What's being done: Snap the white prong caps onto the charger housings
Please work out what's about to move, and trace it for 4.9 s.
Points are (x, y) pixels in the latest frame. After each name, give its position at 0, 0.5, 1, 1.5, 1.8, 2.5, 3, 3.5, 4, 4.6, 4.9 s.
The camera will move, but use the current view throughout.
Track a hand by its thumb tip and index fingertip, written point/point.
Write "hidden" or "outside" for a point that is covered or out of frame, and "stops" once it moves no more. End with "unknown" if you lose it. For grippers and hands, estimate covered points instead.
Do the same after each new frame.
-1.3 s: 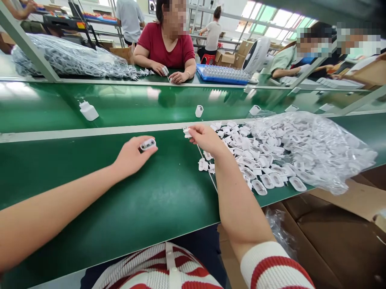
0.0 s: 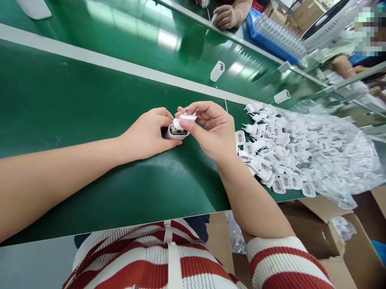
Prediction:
white charger housing: (177, 132) (172, 134) (168, 133) (166, 134) (164, 138) (122, 1) outside outside outside hidden hidden
white prong cap: (184, 121) (175, 129) (171, 129) (167, 129) (164, 137) outside hidden hidden hidden hidden hidden
white charger housing: (217, 71) (217, 71) (217, 71) (217, 71) (217, 71) (217, 71) (217, 71) (180, 121) (182, 126) stops
white prong cap: hidden hidden hidden hidden hidden (234, 144) (220, 98) (218, 110) (192, 119) stops
left hand: (183, 142)/(176, 137) (184, 142)/(177, 138) (184, 140)/(176, 139) (182, 141)/(176, 140) (183, 141)/(174, 138) (140, 46)/(122, 40) (153, 47)/(129, 14) (183, 124)/(184, 99) (192, 134)/(184, 125) (189, 134)/(185, 125) (188, 134)/(184, 126)
right hand: (177, 120)/(182, 115) (177, 129)/(177, 126) (181, 128)/(175, 129) (183, 127)/(178, 134) (182, 130)/(172, 129) (233, 147)/(226, 140) (217, 106)/(212, 96) (216, 113)/(214, 107) (196, 118)/(183, 113) (197, 117)/(185, 112) (195, 118)/(184, 115)

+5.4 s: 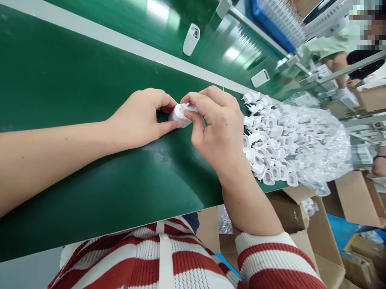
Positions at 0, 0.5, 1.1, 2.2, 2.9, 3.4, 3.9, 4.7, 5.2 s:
white charger housing: (179, 116) (181, 116) hidden (189, 135) (178, 10) hidden hidden hidden hidden
white charger housing: (191, 39) (191, 39) (191, 39) (191, 39) outside (135, 76) (150, 90) (171, 139) (159, 152)
white charger housing: (260, 78) (260, 78) (260, 78) (260, 78) (260, 78) (227, 19) (188, 122) (183, 112) (183, 112)
left hand: (186, 125)/(178, 119) (183, 126)/(180, 116) (182, 102)/(204, 111) (176, 92)/(188, 125) (110, 3)/(102, 6) (137, 82)/(128, 77) (146, 103)/(142, 92) (171, 145)/(173, 134) (168, 158)/(167, 151)
right hand: (189, 108)/(177, 106) (190, 110)/(179, 102) (192, 127)/(203, 108) (185, 144)/(199, 123) (166, 29)/(169, 29) (195, 34)/(207, 30) (161, 134)/(171, 107) (222, 118)/(216, 99) (177, 140)/(162, 137)

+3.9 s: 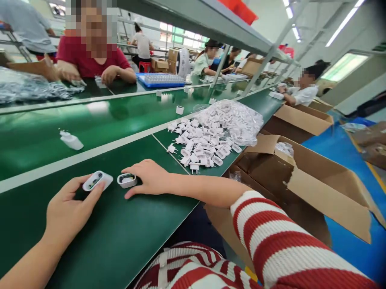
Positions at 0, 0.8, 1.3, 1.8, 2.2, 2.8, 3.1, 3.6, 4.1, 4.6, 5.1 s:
white charger housing: (97, 181) (116, 198) (109, 210) (100, 217) (93, 221) (90, 225) (87, 187) (19, 148) stops
white prong cap: hidden (106, 184) (41, 239) (45, 243) (48, 244) (55, 244) (78, 182) (7, 142) stops
white charger housing: (180, 110) (180, 110) (180, 110) (180, 110) (180, 110) (180, 110) (180, 110) (180, 110) (126, 125) (128, 200) (133, 205)
white prong cap: hidden hidden hidden hidden hidden hidden hidden (170, 129) (153, 129) (136, 140) (132, 183)
left hand: (102, 186)/(97, 182) (129, 198)/(130, 190) (132, 207)/(132, 203) (131, 206)/(130, 207) (131, 207)/(129, 209) (133, 206)/(133, 202) (109, 182)/(102, 180) (63, 140)/(25, 138) (138, 129)/(126, 122) (133, 205)/(140, 181) (141, 211)/(138, 193)
right hand: (122, 195)/(121, 175) (134, 171)/(131, 162) (123, 195)/(113, 200) (123, 197)/(114, 201) (124, 197)/(117, 202) (124, 198)/(116, 199) (160, 153)/(155, 142) (173, 131)/(168, 128) (154, 126)/(150, 128) (135, 138)/(132, 140) (131, 192)/(127, 178)

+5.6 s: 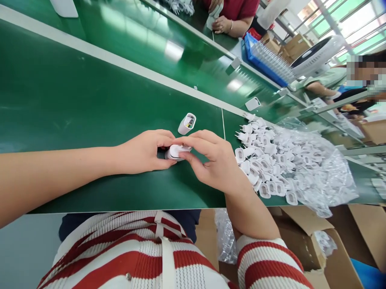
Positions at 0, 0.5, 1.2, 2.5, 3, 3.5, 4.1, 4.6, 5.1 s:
white charger housing: (174, 155) (167, 153) (168, 156) outside outside outside outside hidden hidden
white prong cap: (179, 149) (176, 151) (178, 150) outside outside outside hidden hidden hidden
white charger housing: (253, 104) (253, 104) (253, 104) (253, 104) (246, 53) (177, 149) (173, 149) (170, 149) (169, 149)
white prong cap: hidden hidden hidden hidden (290, 126) (229, 129) (176, 144) (173, 146) (171, 146)
left hand: (179, 161)/(183, 158) (177, 161)/(178, 160) (179, 163)/(178, 161) (220, 85)/(209, 60) (230, 77)/(231, 52) (175, 161)/(186, 142) (179, 156)/(175, 152) (180, 156)/(173, 155) (180, 155)/(174, 155)
right hand: (184, 150)/(173, 146) (186, 149)/(175, 150) (180, 150)/(175, 152) (234, 134)/(233, 130) (276, 113)/(257, 117) (222, 118)/(210, 120) (182, 143)/(173, 134) (180, 145)/(176, 142) (179, 143)/(172, 145)

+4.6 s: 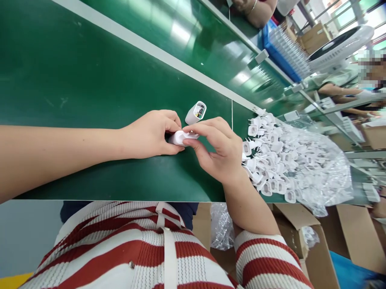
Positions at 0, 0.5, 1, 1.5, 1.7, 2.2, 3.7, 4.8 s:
white charger housing: (196, 112) (196, 112) (196, 112) (196, 112) (196, 112) (192, 117) (189, 124) (193, 126)
white prong cap: hidden hidden hidden hidden (311, 152) (255, 139) (202, 114) (204, 120)
white charger housing: (177, 140) (176, 140) (184, 108) outside outside stops
white prong cap: (185, 136) (183, 135) (191, 97) outside outside stops
left hand: (188, 148)/(179, 146) (188, 147)/(179, 146) (190, 118)/(178, 111) (182, 3)/outside (205, 39)/(182, 25) (193, 129)/(198, 111) (196, 135)/(188, 133) (198, 136)/(189, 134)

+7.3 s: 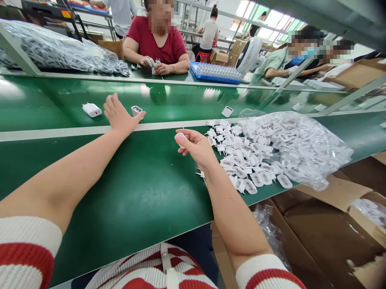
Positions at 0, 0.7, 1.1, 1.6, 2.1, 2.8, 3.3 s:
white charger housing: (137, 111) (156, 172) (153, 171) (152, 173) (150, 174) (140, 136) (106, 111)
white prong cap: (180, 140) (161, 156) (150, 166) (145, 169) (146, 172) (137, 129) (102, 104)
left hand: (140, 112)/(118, 100) (158, 183)/(161, 163) (157, 180)/(158, 171) (157, 178)/(157, 173) (157, 178)/(158, 173) (144, 140)/(140, 134) (146, 106)/(137, 101)
right hand: (173, 138)/(175, 135) (162, 156)/(164, 148) (156, 163)/(158, 157) (156, 167)/(146, 165) (159, 167)/(147, 169) (191, 142)/(198, 128) (190, 148)/(188, 140)

